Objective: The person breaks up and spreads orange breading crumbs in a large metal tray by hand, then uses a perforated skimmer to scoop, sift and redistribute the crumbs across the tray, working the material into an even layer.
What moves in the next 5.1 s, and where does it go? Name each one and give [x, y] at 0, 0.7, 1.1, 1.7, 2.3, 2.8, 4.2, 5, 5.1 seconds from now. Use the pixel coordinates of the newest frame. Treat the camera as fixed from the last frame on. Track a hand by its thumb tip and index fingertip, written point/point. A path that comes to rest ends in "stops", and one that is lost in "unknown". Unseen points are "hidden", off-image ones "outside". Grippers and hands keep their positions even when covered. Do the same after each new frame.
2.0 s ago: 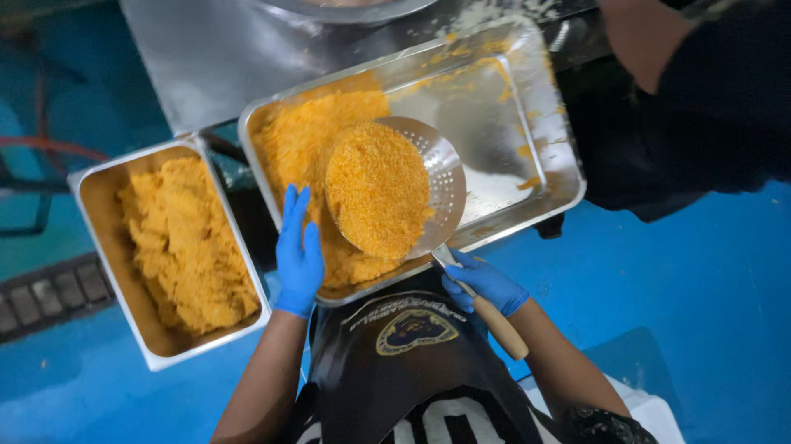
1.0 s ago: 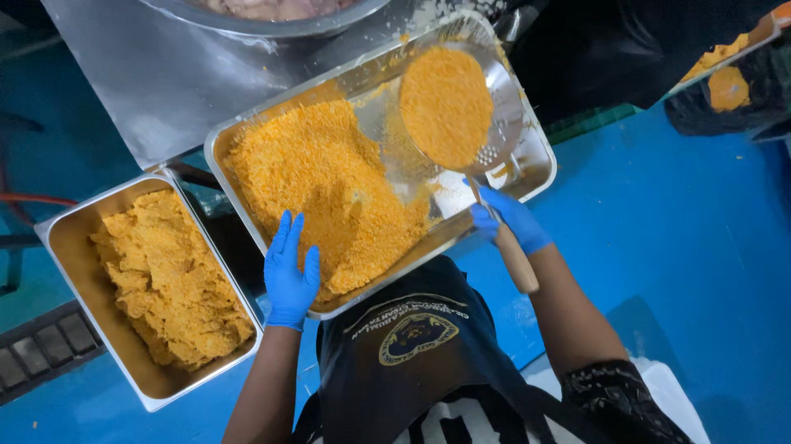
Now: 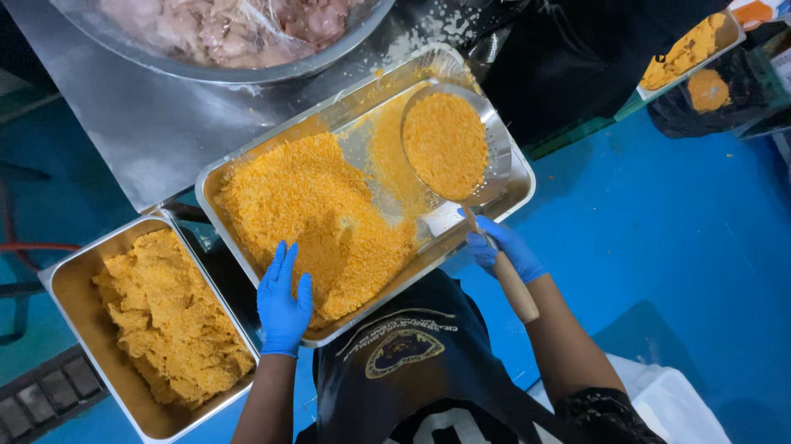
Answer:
perforated metal skimmer with wooden handle: [456, 158] [461, 162] [467, 166] [465, 166] [479, 167] [464, 176] [450, 128] [450, 145] [445, 132]
right hand: [476, 214]/[460, 211] [481, 225]/[467, 228] [482, 230]/[468, 232] [478, 232]/[464, 238] [491, 235]/[488, 255] [481, 231]/[469, 237] [469, 195]/[456, 192] [470, 202]/[452, 196] [469, 202]/[453, 199]

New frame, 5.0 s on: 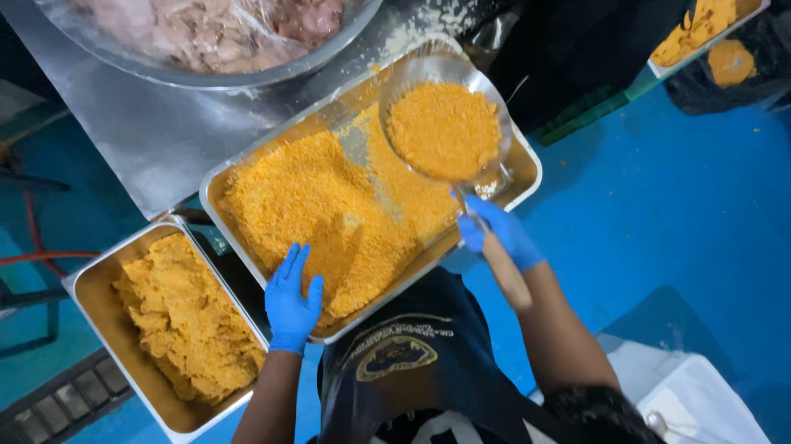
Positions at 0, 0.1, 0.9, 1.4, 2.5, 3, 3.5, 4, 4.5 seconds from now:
perforated metal skimmer with wooden handle: [449, 137] [443, 125] [446, 144] [448, 142] [453, 171] [462, 157] [484, 173] [466, 152] [469, 179]
right hand: [471, 194]/[453, 189] [471, 194]/[454, 192] [465, 199]/[454, 195] [466, 205]/[459, 208] [466, 228]/[459, 222] [485, 228]/[473, 230] [505, 230]/[497, 241] [498, 229]/[487, 231] [485, 235]/[476, 236]

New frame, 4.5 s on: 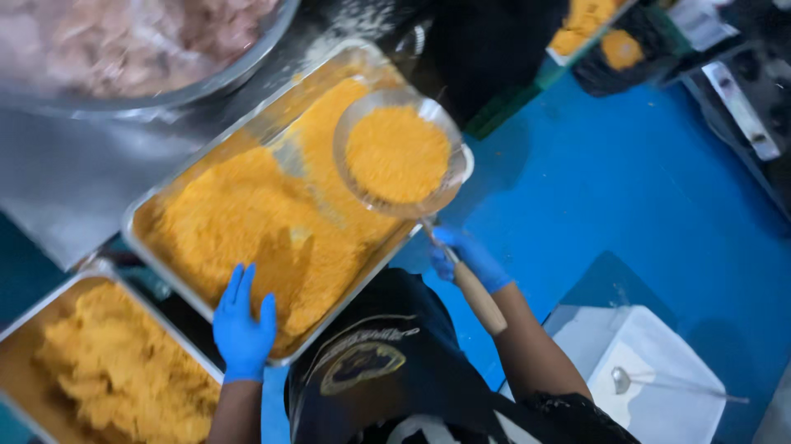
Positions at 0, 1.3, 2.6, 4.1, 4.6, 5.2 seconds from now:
perforated metal skimmer with wooden handle: [407, 168] [406, 155] [400, 146] [390, 126] [373, 113] [380, 128]
left hand: [272, 297]/[251, 267] [272, 301]/[256, 271] [283, 293]/[262, 264] stops
right hand: [431, 219]/[423, 222] [430, 224]/[423, 229] [440, 207]/[437, 216] [430, 175]/[419, 182] [413, 176]/[402, 177] [415, 179]/[399, 180]

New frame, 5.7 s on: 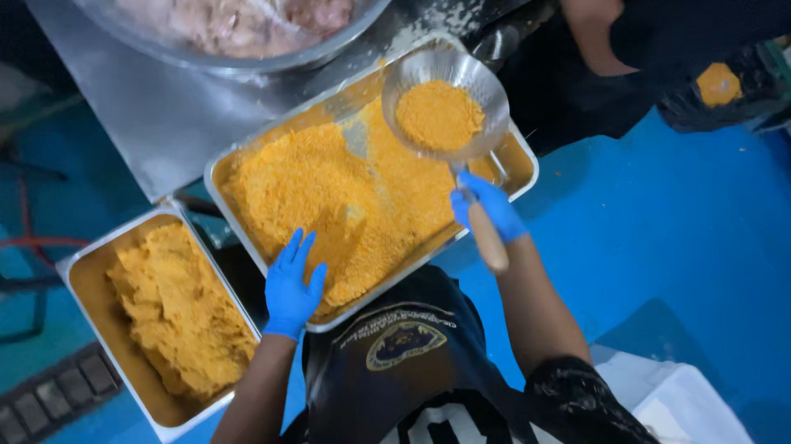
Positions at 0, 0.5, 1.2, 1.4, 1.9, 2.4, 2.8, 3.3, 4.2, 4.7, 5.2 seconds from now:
perforated metal skimmer with wooden handle: [449, 121] [469, 148] [478, 164] [472, 145] [501, 151] [496, 129] [508, 138] [523, 145] [510, 140] [512, 140] [501, 122]
left hand: [324, 266]/[311, 233] [320, 265]/[313, 235] [332, 257]/[338, 255] [359, 262]/[358, 254] [408, 245]/[397, 229] [420, 234]/[407, 223] [421, 229]/[406, 220] stops
right hand: [470, 184]/[467, 194] [474, 204]/[465, 203] [483, 219]/[472, 221] [494, 213]/[483, 210] [531, 203]/[519, 203] [551, 184]/[542, 190] [564, 187]/[563, 198] [572, 187]/[563, 193] [566, 187]/[559, 195] [569, 182]/[560, 193] [557, 172]/[546, 174]

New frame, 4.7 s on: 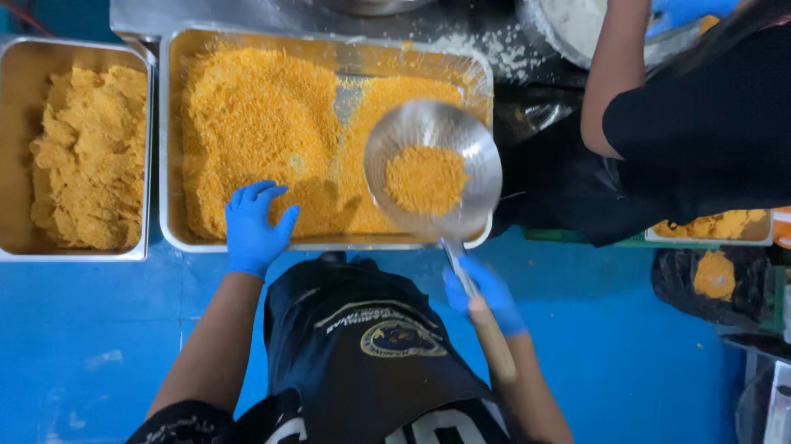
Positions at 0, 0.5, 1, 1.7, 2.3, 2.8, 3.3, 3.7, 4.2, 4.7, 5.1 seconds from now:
perforated metal skimmer with wooden handle: [436, 185] [438, 162] [446, 178] [445, 180] [433, 155] [438, 163] [428, 151] [433, 160] [422, 171] [404, 193] [415, 208]
left hand: [297, 213]/[285, 192] [298, 209]/[286, 190] [299, 212]/[285, 188] [293, 215]/[282, 192] [287, 215]/[278, 192] [286, 216]/[277, 193] [287, 214]/[276, 190] [285, 213]/[275, 190] [281, 213]/[274, 191] [268, 216]/[269, 197] [260, 223]/[267, 210]
right hand: [461, 257]/[448, 262] [458, 241]/[450, 238] [463, 238]/[451, 238] [459, 240]/[448, 242] [444, 229]/[438, 229] [451, 228]/[445, 229] [446, 228]/[437, 225] [442, 231]/[434, 237] [435, 246]/[424, 248] [418, 267]/[410, 271] [405, 277]/[401, 290]

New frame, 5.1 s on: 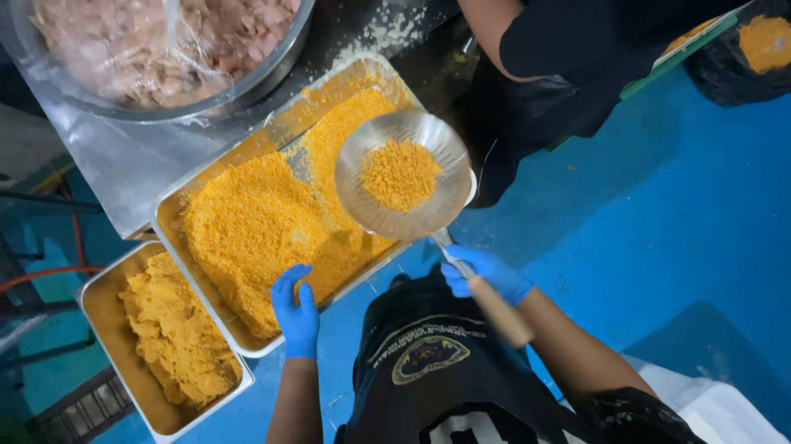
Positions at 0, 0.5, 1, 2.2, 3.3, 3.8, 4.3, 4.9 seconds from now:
perforated metal skimmer with wooden handle: [413, 189] [423, 196] [710, 182] outside [762, 110] [580, 161] [444, 127] [386, 90]
left hand: [309, 284]/[308, 271] [412, 297]/[416, 294] [514, 255]/[508, 258] [733, 75]/[720, 87] [762, 200]/[740, 209] [706, 305]/[688, 300] [593, 310]/[580, 303] [420, 269]/[410, 264]
right hand: [446, 247]/[450, 260] [478, 249]/[476, 261] [729, 245]/[709, 242] outside [787, 109]/outside [657, 166]/[639, 172] [512, 139]/[503, 140] [453, 111]/[435, 103]

